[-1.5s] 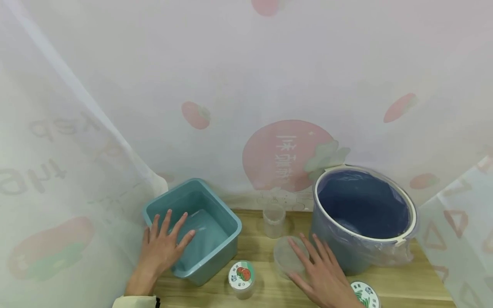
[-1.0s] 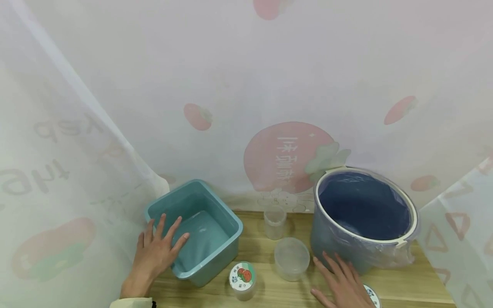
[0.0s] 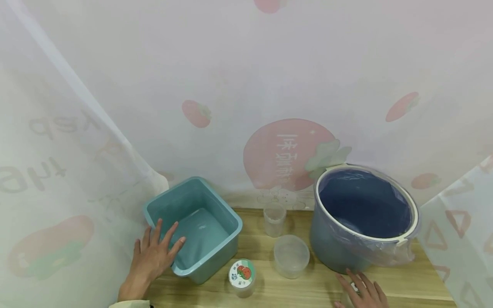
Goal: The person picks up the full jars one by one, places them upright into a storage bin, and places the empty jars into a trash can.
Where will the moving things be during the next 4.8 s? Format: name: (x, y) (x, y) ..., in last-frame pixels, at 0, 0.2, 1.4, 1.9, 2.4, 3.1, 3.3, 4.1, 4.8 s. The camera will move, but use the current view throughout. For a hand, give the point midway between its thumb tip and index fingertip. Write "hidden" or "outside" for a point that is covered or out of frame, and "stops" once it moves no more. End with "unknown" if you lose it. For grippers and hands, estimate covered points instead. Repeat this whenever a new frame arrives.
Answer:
small jar with green tree label lid: (357, 293) (357, 293) (356, 294) (346, 290) (331, 285) (304, 272) (293, 265) (255, 245) (234, 225)
right hand: (323, 286) (325, 287) (327, 293) (318, 289) (306, 285) (282, 275) (273, 270) (241, 252) (217, 239)

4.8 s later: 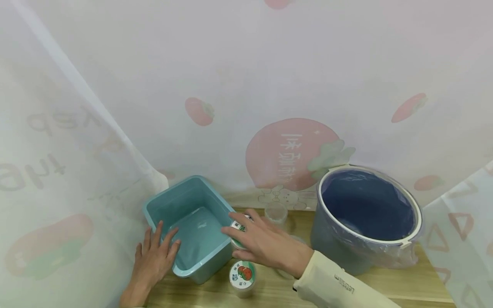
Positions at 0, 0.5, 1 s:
small jar with green tree label lid: (241, 229) (228, 215) (217, 211)
right hand: (218, 240) (208, 226) (199, 220)

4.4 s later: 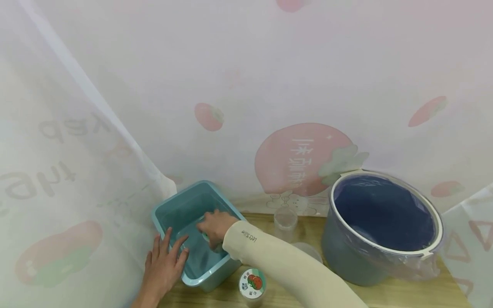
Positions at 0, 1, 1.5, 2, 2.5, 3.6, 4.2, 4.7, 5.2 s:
right hand: (198, 239) (195, 240) (200, 236) (207, 233) (219, 234) (250, 237) (272, 240) (295, 235) (323, 230)

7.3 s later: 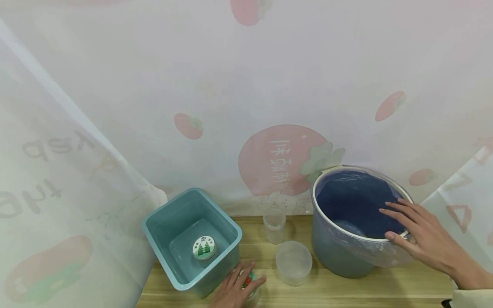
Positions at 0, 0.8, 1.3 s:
small jar with red tomato label lid: (247, 284) (249, 284) (258, 260)
left hand: (255, 291) (254, 286) (262, 267)

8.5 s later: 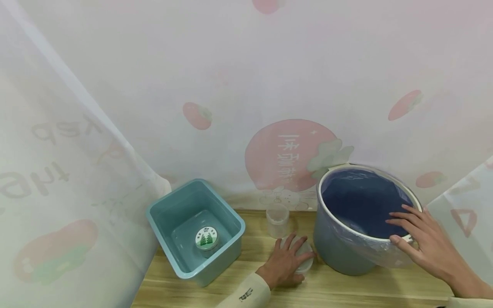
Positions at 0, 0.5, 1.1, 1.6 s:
wide translucent plastic jar: (297, 258) (294, 254) (291, 247) (291, 235)
left hand: (301, 263) (297, 261) (294, 255) (292, 243)

